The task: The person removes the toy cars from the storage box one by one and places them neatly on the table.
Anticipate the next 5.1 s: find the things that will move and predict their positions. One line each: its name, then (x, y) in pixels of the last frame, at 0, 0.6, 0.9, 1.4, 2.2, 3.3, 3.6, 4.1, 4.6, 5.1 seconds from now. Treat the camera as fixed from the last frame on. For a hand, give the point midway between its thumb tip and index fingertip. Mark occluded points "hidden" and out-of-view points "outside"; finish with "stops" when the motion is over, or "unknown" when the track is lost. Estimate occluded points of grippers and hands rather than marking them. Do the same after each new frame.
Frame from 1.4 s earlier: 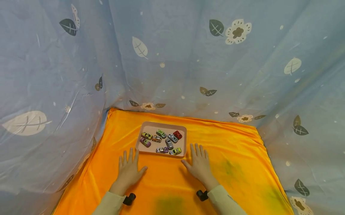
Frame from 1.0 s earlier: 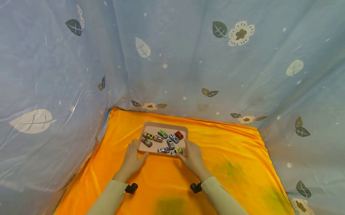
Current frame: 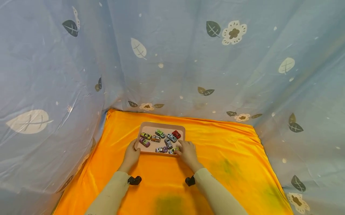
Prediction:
yellow and white toy car: (174, 151) (174, 151) (176, 151) (175, 150) (187, 142) (203, 140) stops
right hand: (177, 146) (176, 149) (176, 151) (176, 152) (189, 144) (205, 142) stops

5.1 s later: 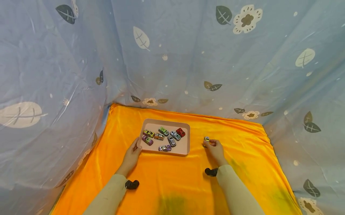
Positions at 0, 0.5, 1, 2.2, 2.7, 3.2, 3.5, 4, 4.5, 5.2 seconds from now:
right hand: (209, 142) (209, 142) (209, 142) (193, 133) (189, 133) (191, 135) (191, 137) (188, 136) (172, 135) (162, 138)

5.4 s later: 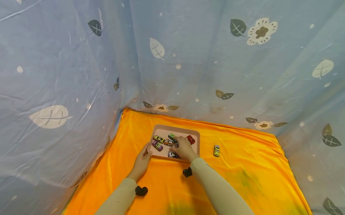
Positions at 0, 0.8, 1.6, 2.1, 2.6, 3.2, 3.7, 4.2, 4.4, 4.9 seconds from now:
light blue and white toy car: (185, 142) (185, 142) (185, 142) (184, 143) (194, 139) (225, 148) (227, 151) stops
right hand: (172, 144) (177, 141) (186, 144) (186, 145) (195, 142) (225, 151) (228, 155) stops

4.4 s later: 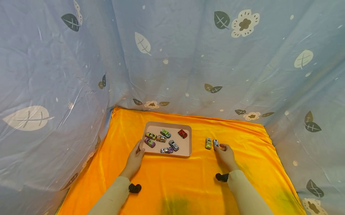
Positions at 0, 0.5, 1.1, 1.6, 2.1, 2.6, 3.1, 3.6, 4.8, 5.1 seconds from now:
silver toy car with dark windows: (174, 145) (174, 145) (174, 145) (174, 145) (174, 145) (174, 145) (174, 145) (174, 146) (175, 141) (179, 140)
right hand: (219, 146) (220, 146) (220, 146) (220, 145) (209, 143) (186, 142) (177, 143) (175, 146) (175, 144) (180, 142)

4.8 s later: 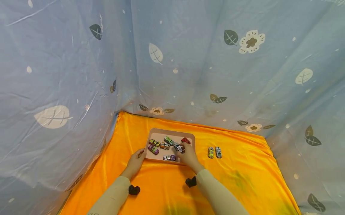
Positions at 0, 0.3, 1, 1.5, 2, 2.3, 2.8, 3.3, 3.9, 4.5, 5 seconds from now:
silver toy car with dark windows: (179, 148) (183, 146) (205, 144) (213, 147) (212, 149) (212, 148) (209, 143) (210, 143) (214, 144) (222, 145) (226, 150)
right hand: (179, 150) (184, 148) (205, 146) (215, 149) (213, 150) (212, 150) (210, 145) (211, 146) (215, 145) (224, 147) (229, 153)

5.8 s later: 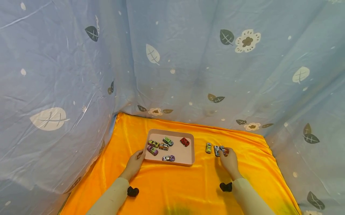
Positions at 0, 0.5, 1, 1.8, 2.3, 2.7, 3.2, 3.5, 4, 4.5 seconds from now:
purple and white toy car: (168, 158) (168, 158) (168, 158) (168, 158) (168, 158) (168, 158) (169, 158) (168, 158) (176, 153) (193, 147)
right hand: (224, 150) (203, 144) (186, 147) (174, 153) (171, 156) (171, 157) (171, 159) (170, 160) (177, 156) (193, 150)

